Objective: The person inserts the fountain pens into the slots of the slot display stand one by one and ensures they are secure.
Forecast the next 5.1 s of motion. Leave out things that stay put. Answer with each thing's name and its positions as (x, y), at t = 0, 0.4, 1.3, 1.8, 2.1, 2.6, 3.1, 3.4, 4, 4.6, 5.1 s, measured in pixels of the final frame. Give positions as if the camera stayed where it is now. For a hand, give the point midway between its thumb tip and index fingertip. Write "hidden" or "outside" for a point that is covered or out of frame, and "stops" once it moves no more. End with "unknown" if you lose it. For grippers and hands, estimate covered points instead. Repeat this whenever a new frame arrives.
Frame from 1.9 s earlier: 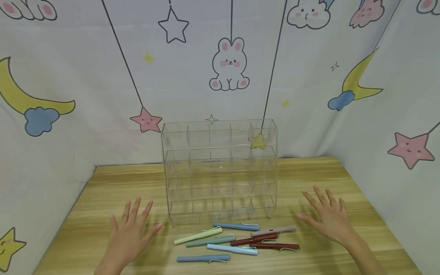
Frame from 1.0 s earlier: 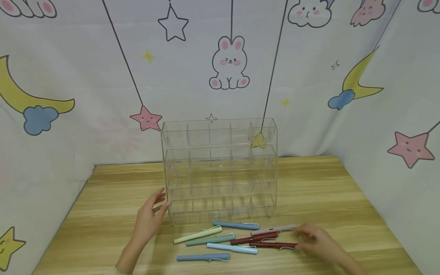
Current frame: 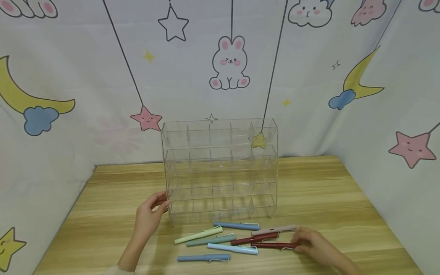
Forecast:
dark red fountain pen: (275, 245) (275, 246) (280, 244) (282, 228) (277, 220) (260, 205) (236, 187) (225, 184) (201, 179) (192, 185) (190, 186)
right hand: (288, 245) (287, 247) (293, 243) (297, 230) (291, 220) (273, 206) (250, 189) (237, 184) (210, 178) (195, 183) (192, 185)

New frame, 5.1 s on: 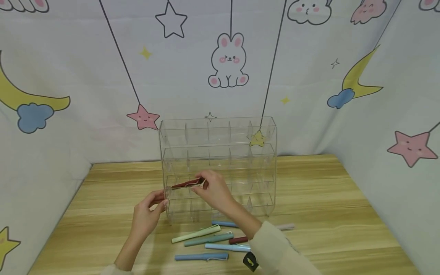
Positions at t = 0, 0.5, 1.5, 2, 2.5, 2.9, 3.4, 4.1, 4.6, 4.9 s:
pale pink fountain pen: (283, 228) (283, 228) (283, 228) (283, 228) (283, 228) (283, 228) (273, 229) stops
right hand: (190, 182) (196, 182) (202, 183) (235, 192) (265, 207) (276, 221) (279, 225) stops

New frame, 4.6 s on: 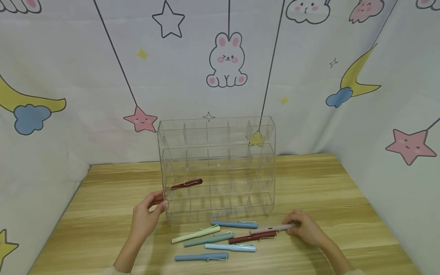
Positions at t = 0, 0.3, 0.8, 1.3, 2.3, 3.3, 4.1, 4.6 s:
pale pink fountain pen: (274, 228) (273, 229) (273, 226) (271, 217) (241, 184) (216, 183) (213, 182) (212, 182)
right hand: (279, 227) (279, 227) (280, 225) (280, 218) (252, 188) (220, 186) (212, 181) (213, 181)

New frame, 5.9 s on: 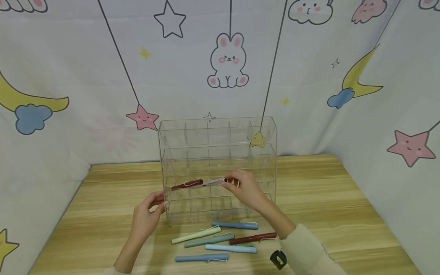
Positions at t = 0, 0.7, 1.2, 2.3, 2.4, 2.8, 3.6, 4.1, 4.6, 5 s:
dark red fountain pen: (253, 238) (253, 238) (253, 238) (253, 239) (253, 239) (254, 238) (255, 238) (257, 229) (258, 202) (251, 182)
right hand: (218, 182) (228, 184) (248, 216) (260, 237) (260, 237) (260, 236) (261, 236) (265, 229) (266, 205) (258, 187)

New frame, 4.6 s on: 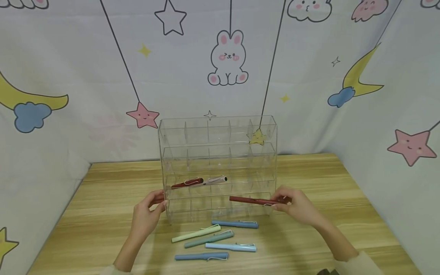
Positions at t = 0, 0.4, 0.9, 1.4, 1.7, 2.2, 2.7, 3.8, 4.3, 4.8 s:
dark red fountain pen: (258, 201) (251, 180) (239, 180) (237, 179) stops
right hand: (266, 204) (258, 185) (244, 182) (237, 179) (234, 179) (233, 179) (241, 179) (241, 178) (241, 178) (244, 180)

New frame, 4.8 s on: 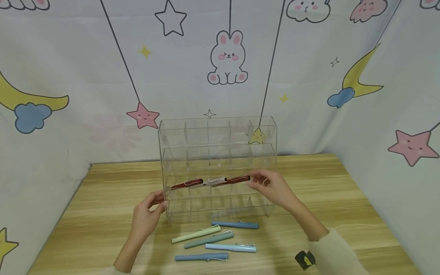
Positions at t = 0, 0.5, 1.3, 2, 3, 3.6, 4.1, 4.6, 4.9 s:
light sky-blue fountain pen: (231, 247) (231, 247) (230, 247) (232, 248) (248, 221) (271, 188) (270, 178) (262, 179) (258, 179)
right hand: (244, 180) (244, 211) (242, 247) (244, 248) (261, 221) (284, 192) (282, 180) (267, 178) (261, 177)

